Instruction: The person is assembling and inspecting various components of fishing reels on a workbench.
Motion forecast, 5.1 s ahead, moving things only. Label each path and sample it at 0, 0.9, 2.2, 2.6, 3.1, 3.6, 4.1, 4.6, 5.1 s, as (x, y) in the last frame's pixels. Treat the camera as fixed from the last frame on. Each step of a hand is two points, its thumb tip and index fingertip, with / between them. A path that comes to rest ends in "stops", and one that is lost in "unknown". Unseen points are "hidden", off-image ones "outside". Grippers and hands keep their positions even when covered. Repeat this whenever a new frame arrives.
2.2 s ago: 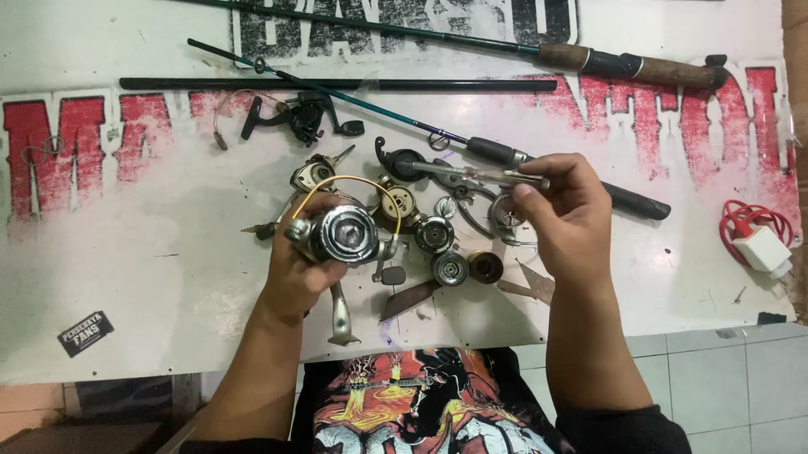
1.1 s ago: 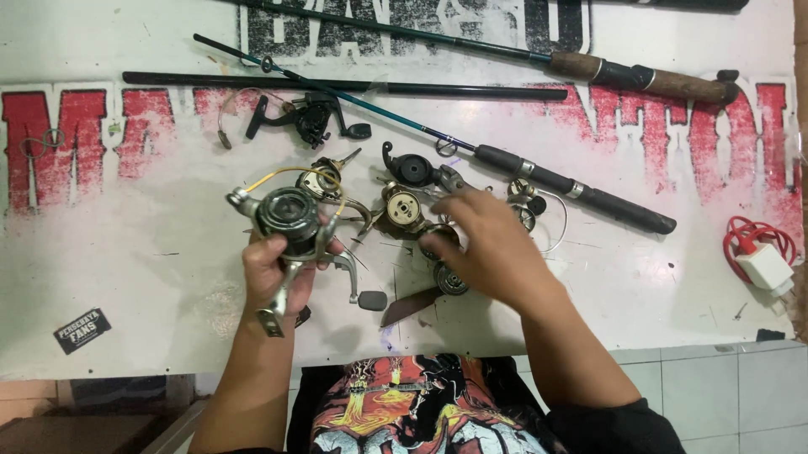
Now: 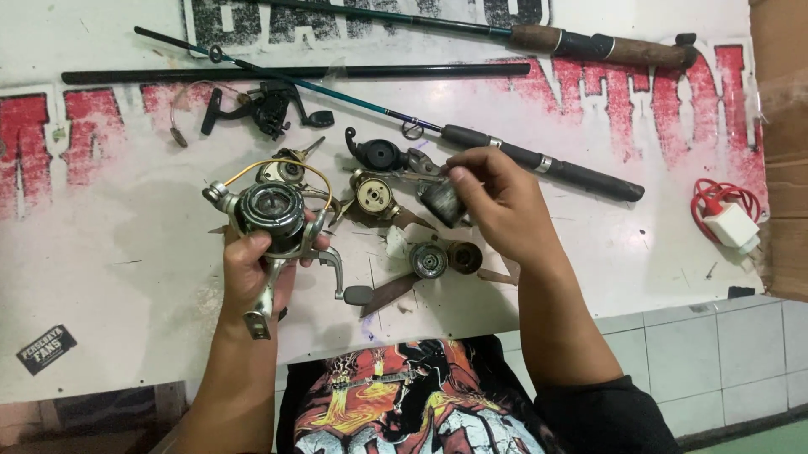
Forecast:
silver spinning reel with gold bail wire: (273, 219) (351, 237) (385, 238) (390, 221) (399, 217) (398, 211) (398, 215) (396, 217) (346, 206)
black and silver reel spool: (443, 202) (418, 220) stops
left hand: (260, 239)/(292, 206) (363, 266)/(348, 195) (401, 282)/(382, 198) (377, 249)/(375, 187) (376, 240)/(380, 185) (369, 235)/(367, 194) (362, 228)/(360, 194) (369, 232)/(361, 195) (363, 237)/(345, 170)
right hand: (456, 176)/(450, 162) (392, 267)/(400, 196) (390, 274)/(401, 200) (408, 249)/(415, 179) (421, 229)/(425, 173) (424, 233)/(430, 164) (425, 245)/(430, 173) (430, 243)/(436, 174) (354, 243)/(360, 177)

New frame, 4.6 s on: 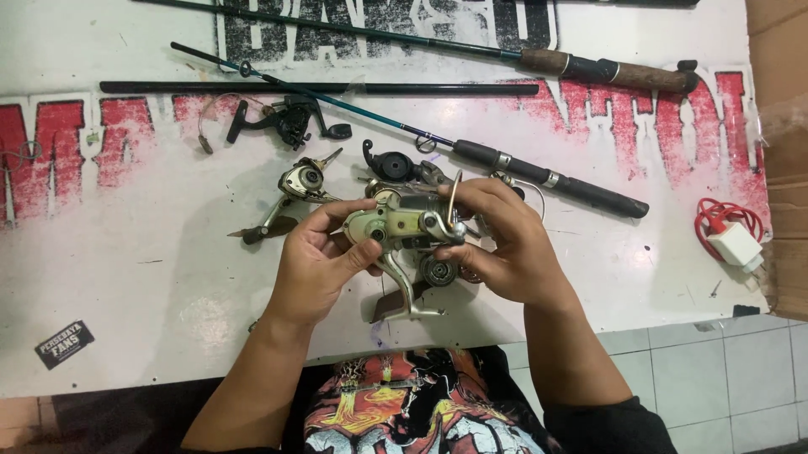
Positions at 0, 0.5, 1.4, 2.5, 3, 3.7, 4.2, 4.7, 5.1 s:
silver spinning reel with gold bail wire: (403, 227) (356, 215) (317, 207) (310, 193) (339, 209) (319, 200) (298, 187) (339, 206) (322, 208)
left hand: (376, 242)/(369, 206) (371, 246)/(355, 181) (311, 220)/(351, 200) (300, 201)/(339, 184) (337, 237)/(361, 201) (307, 214)/(354, 197) (299, 204)/(323, 177) (333, 230)/(362, 203) (313, 220)/(353, 206)
right hand: (436, 253)/(443, 187) (363, 251)/(371, 187) (383, 245)/(380, 223) (380, 273)/(374, 225) (398, 237)/(398, 251) (395, 225)/(382, 212) (376, 287)/(371, 261) (417, 199)/(407, 185) (398, 238)/(386, 208)

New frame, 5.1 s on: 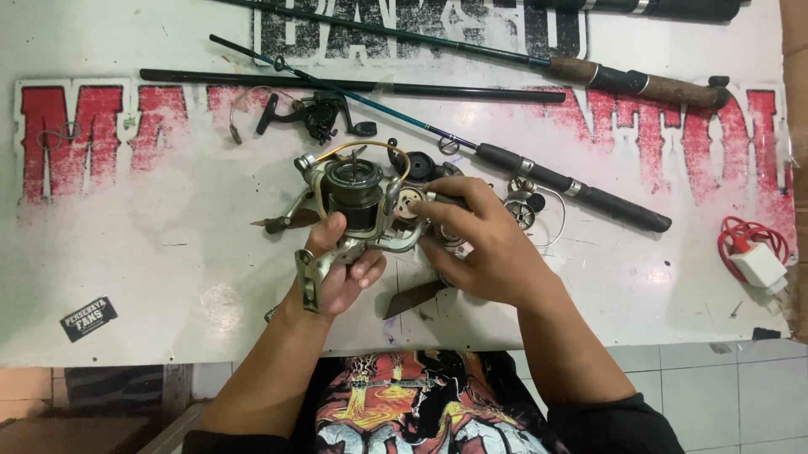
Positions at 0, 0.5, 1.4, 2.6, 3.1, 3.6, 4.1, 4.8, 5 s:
silver spinning reel with gold bail wire: (353, 201) (364, 196) (303, 202) (348, 225) (326, 204) (322, 201) stops
slim metal screwdriver: hidden hidden (453, 191) (438, 182) (454, 186) (425, 225) (426, 225) (422, 229) (421, 232)
left hand: (343, 212)/(382, 201) (343, 210)/(393, 198) (285, 212)/(338, 198) (357, 268)/(343, 196) (303, 202)/(356, 200) (295, 195)/(349, 185) (297, 195)/(352, 195) (300, 197)/(338, 189) (296, 195)/(339, 192)
right hand: (424, 235)/(415, 204) (415, 254)/(413, 234) (470, 211)/(467, 198) (454, 198)/(456, 184) (479, 207)/(468, 188) (454, 240)/(443, 225) (454, 232)/(440, 228) (443, 237)/(423, 236) (438, 241)/(425, 235)

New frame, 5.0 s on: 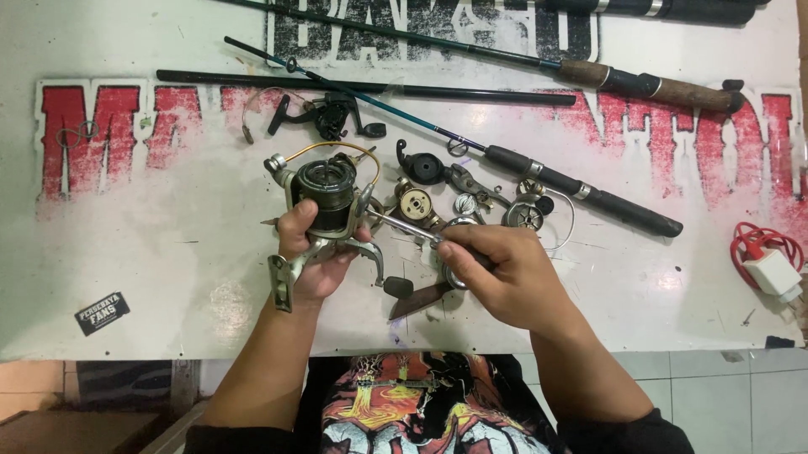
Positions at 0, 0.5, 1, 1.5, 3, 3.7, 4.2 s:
silver spinning reel with gold bail wire: (327, 201) (328, 200) (328, 200) (334, 204) (338, 184) (352, 192) (352, 201)
slim metal screwdriver: (428, 236) (425, 229) (424, 232) (431, 239) (449, 197) (445, 180) (467, 177)
left hand: (306, 198)/(348, 196) (309, 195)/(349, 198) (314, 197)/(347, 194) (322, 209)/(360, 202) (308, 232)/(321, 148) (340, 222)/(328, 143) (345, 236)/(358, 159)
right hand: (444, 245)/(432, 239) (444, 245)/(439, 229) (443, 240)/(429, 240) (441, 248)/(444, 241) (452, 225)/(458, 181) (436, 207)/(451, 169) (439, 198)/(459, 194)

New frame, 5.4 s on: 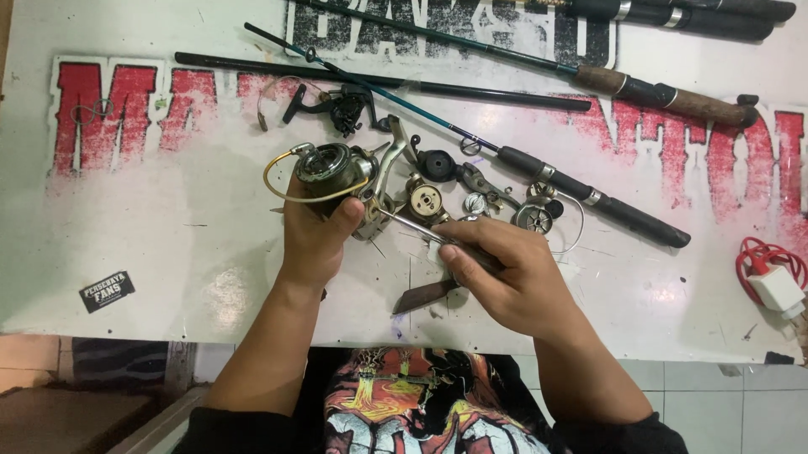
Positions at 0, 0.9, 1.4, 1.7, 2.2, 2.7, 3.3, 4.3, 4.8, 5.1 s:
silver spinning reel with gold bail wire: (335, 178) (343, 181) (343, 180) (339, 179) (337, 173) (337, 172) (343, 181) (351, 190) (342, 210) (375, 217)
slim metal screwdriver: (434, 237) (430, 234) (429, 234) (426, 235) (425, 231) (446, 226) (442, 228) (439, 233) (505, 192) (473, 194)
left hand: (360, 209)/(339, 164) (378, 214)/(342, 157) (378, 214)/(340, 154) (374, 212)/(338, 151) (369, 206)/(340, 153) (370, 202)/(346, 161) (388, 214)/(342, 166) (392, 224)/(344, 184) (342, 248)/(364, 185) (336, 244)/(394, 163)
right hand: (445, 247)/(431, 229) (443, 245)/(438, 237) (445, 247)/(443, 239) (442, 247)/(444, 238) (438, 245)/(439, 238) (462, 244)/(449, 227) (462, 238)/(442, 231) (460, 246)/(444, 255) (522, 211)/(511, 200) (446, 234)/(453, 214)

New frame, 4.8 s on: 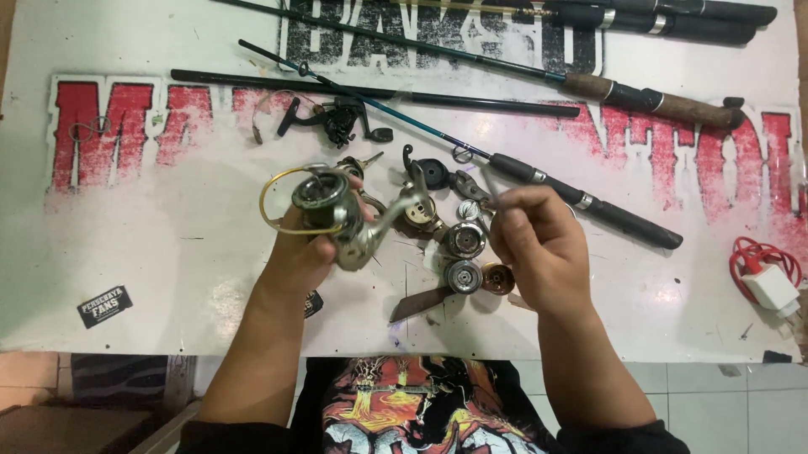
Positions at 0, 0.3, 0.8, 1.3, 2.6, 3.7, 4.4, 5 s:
silver spinning reel with gold bail wire: (333, 214) (367, 220) (351, 209) (365, 213) (350, 212) (348, 202) (353, 202) (355, 208)
slim metal screwdriver: (494, 193) (464, 196) (443, 240) (452, 214) (430, 235) (432, 241) (430, 235) (435, 248)
left hand: (334, 251)/(355, 189) (327, 247)/(385, 167) (369, 227)/(356, 179) (326, 205)/(387, 197) (330, 180)/(383, 195) (348, 204)/(337, 183) (354, 199)/(348, 183) (358, 206)/(345, 184)
right hand: (511, 212)/(500, 201) (438, 236)/(444, 216) (409, 279)/(422, 258) (449, 231)/(445, 213) (451, 256)/(438, 229) (456, 249)/(436, 244) (449, 252)/(440, 237) (444, 259)/(446, 249)

